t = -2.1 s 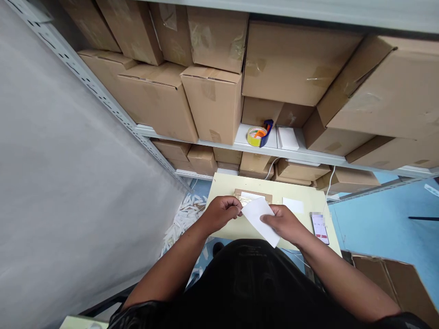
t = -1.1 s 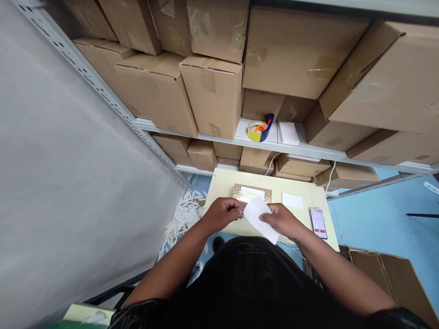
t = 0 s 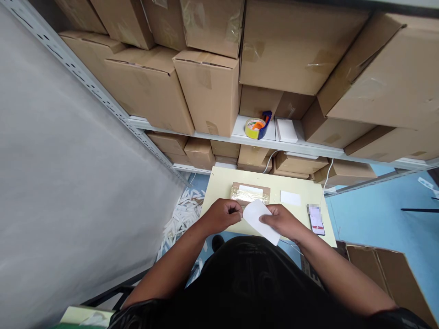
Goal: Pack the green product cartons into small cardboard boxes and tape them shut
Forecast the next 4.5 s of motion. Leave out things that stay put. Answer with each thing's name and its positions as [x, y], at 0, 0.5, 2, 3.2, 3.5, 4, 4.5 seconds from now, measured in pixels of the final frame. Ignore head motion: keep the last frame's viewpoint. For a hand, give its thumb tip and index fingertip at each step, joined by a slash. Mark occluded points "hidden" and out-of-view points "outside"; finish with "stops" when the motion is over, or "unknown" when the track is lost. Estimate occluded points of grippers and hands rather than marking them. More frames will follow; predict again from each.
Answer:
white adhesive label: [261, 221] [256, 220] [243, 200] [237, 197] [247, 193] stops
left hand: [241, 216]/[241, 219] [248, 216]/[246, 217] [164, 220]/[162, 220] [227, 204]/[227, 207] [236, 195]/[235, 201] [237, 195]/[234, 198] [240, 195]/[242, 191]
right hand: [260, 219]/[260, 222] [253, 214]/[250, 216] [244, 200]/[245, 204] [247, 204]/[246, 209] [258, 198]/[260, 205] [261, 197]/[261, 201] [261, 197]/[260, 193]

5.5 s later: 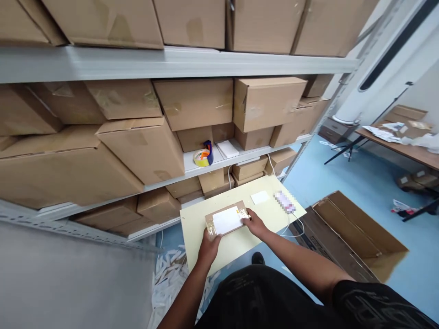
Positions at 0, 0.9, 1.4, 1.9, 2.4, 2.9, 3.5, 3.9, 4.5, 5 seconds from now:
white adhesive label: [227, 220] [316, 213] [352, 201] [378, 200] hidden hidden hidden hidden hidden hidden
small taped cardboard box: [227, 220] [312, 213] [347, 201] [373, 202] [395, 234] hidden hidden hidden hidden hidden
left hand: [218, 234]/[213, 224] [311, 223]/[299, 212] [344, 200]/[337, 193] [367, 189]/[360, 183] [357, 195]/[347, 195] [330, 217]/[323, 217] [285, 308]/[279, 300] outside outside unknown
right hand: [245, 220]/[245, 209] [335, 217]/[329, 208] [372, 208]/[366, 205] [396, 215]/[395, 216] [383, 213]/[378, 215] [345, 206]/[340, 210] [296, 246]/[292, 248] [243, 269]/[243, 270] unknown

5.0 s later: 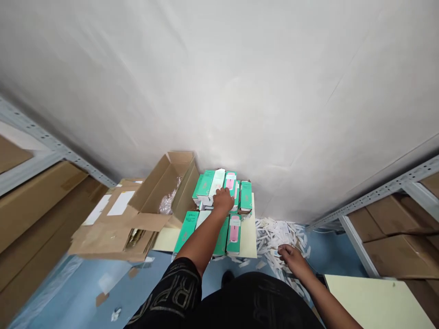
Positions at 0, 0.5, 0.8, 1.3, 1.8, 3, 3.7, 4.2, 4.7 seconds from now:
green and white product carton: [230, 184] [230, 184] [232, 182] [286, 217] outside outside outside outside outside
left hand: [234, 197]/[229, 189] [238, 194]/[229, 183] [233, 187]/[226, 180] [281, 221]/[280, 218] outside outside outside outside outside
right hand: [279, 249]/[278, 252] [280, 253]/[279, 257] [289, 265]/[288, 270] [308, 261]/[313, 252] outside outside outside outside outside

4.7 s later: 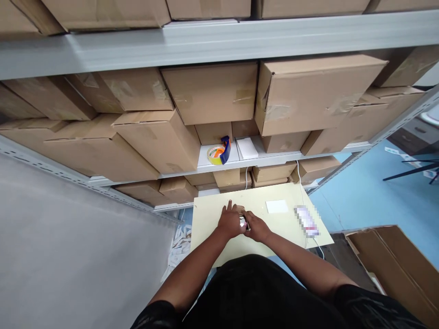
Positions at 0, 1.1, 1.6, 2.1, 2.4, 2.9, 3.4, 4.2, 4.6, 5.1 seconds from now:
green and white product carton: [243, 222] [248, 239] [248, 239] [248, 239] [248, 239] [248, 239] [236, 221] [243, 217] [243, 217] [243, 220]
pink bottle: [243, 221] [241, 215] [251, 210] [250, 211] [244, 216] [232, 240] [259, 219] [243, 219] [243, 220] hidden
left hand: [245, 226]/[243, 213] [246, 217]/[236, 199] [259, 212]/[246, 202] [260, 216]/[245, 205] [245, 220]/[238, 204] [230, 242]/[240, 223] [233, 219]/[227, 222] [237, 222]/[237, 225] [239, 221]/[238, 216] [240, 227]/[242, 217]
right hand: [245, 231]/[241, 211] [241, 234]/[245, 214] [254, 233]/[253, 215] [255, 234]/[257, 216] [259, 217]/[254, 213] [238, 214]/[235, 204] [267, 206]/[271, 195] [241, 225]/[241, 212] [250, 225]/[248, 214] [248, 226]/[248, 215]

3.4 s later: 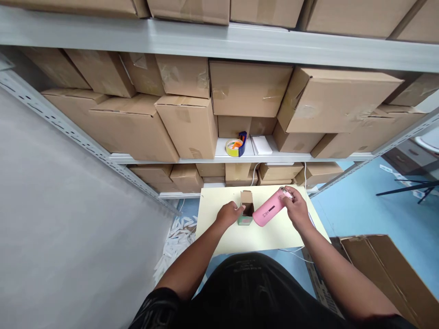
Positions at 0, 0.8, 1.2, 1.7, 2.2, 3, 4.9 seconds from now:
green and white product carton: [246, 210] [251, 207] [252, 207] [251, 211] [252, 210] [227, 198] [222, 194]
pink bottle: [271, 207] [252, 208] [252, 210] hidden hidden hidden hidden
left hand: [243, 207]/[237, 210] [246, 211]/[245, 214] [248, 210]/[247, 206] [250, 216]/[252, 207] [251, 220]/[253, 215] [228, 207]/[225, 196] [207, 252]/[208, 251]
right hand: [281, 195]/[284, 187] [250, 214]/[251, 202] [258, 215]/[257, 205] [256, 216]/[256, 206] [256, 217]/[255, 213] [231, 212]/[230, 199] [243, 145]/[246, 150]

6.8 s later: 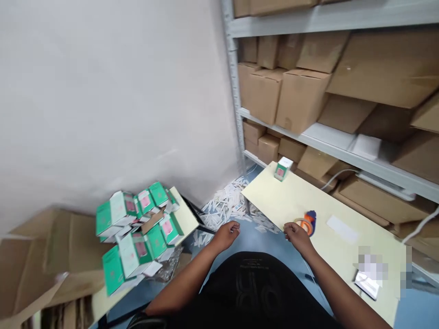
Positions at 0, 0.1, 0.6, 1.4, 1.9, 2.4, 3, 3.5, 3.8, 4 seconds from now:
left hand: [239, 231]/[241, 228] [229, 236]/[231, 233] [143, 287]/[150, 277] outside outside outside outside unknown
right hand: [285, 228]/[283, 229] [274, 229]/[272, 230] [193, 249]/[197, 247] [34, 297]/[56, 286] outside outside outside outside outside outside

